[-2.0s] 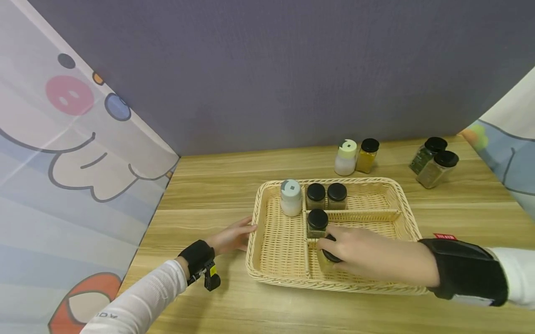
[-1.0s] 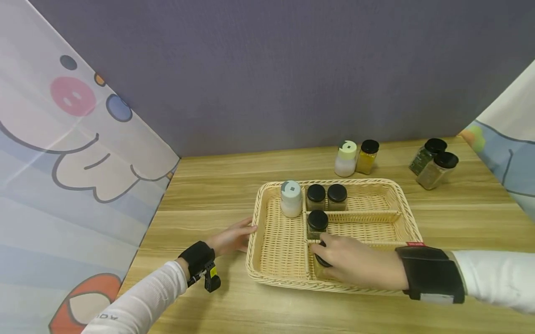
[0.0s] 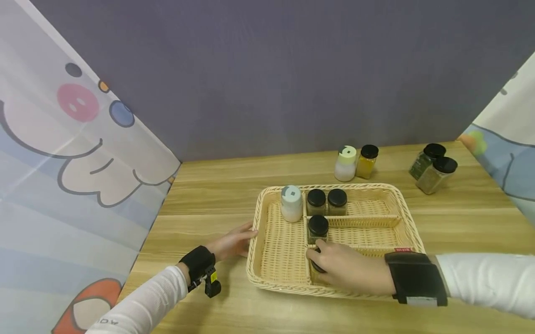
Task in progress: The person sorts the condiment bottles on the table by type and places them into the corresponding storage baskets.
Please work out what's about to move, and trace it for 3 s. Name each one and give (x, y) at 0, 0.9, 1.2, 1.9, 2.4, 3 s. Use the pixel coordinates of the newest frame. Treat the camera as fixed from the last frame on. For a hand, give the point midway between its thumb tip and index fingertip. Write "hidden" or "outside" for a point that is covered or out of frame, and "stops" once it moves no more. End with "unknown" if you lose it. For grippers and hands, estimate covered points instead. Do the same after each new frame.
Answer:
right hand: (314, 274) (311, 270) (308, 260) (324, 206) (349, 173) (355, 153)

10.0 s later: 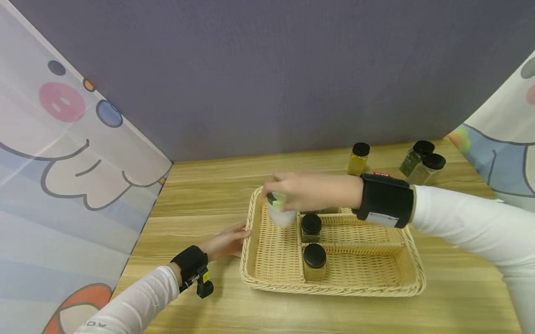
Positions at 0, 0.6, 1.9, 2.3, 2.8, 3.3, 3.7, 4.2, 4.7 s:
white shaker with light green cap: (281, 210) (280, 222) (282, 230) stops
right hand: (272, 208) (272, 223) (275, 233) (275, 232) (275, 233) (275, 232) (276, 231) (274, 229) (269, 220)

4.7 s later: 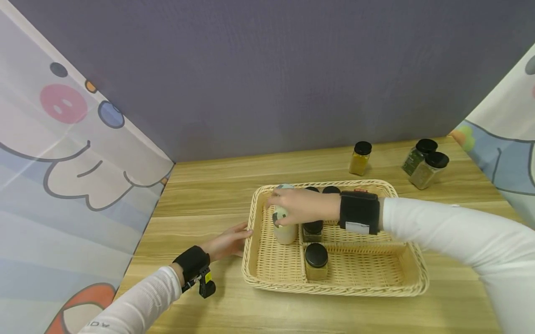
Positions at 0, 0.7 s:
right hand: (270, 220) (289, 183)

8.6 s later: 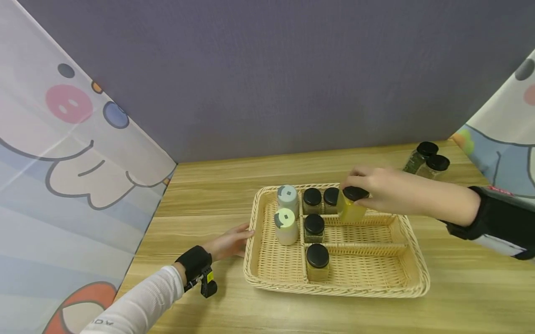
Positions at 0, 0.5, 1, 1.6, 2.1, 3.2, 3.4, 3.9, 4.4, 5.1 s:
black-lidded jar of yellow spice: (353, 205) (349, 218) (350, 231) (350, 248) (348, 256) (344, 262) stops
right hand: (351, 200) (347, 216) (349, 231) (351, 254) (349, 263) (345, 267) (344, 268) (343, 269) (341, 267) (337, 265)

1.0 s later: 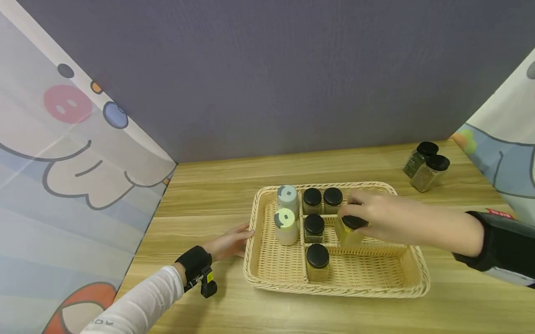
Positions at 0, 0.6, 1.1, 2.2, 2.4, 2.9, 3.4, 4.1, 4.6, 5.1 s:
black-lidded jar of yellow spice: (350, 231) (350, 248) (348, 257) (344, 263) stops
right hand: (349, 231) (351, 254) (349, 263) (345, 267) (345, 268) (343, 270) (341, 268) (337, 265) (338, 248) (388, 155)

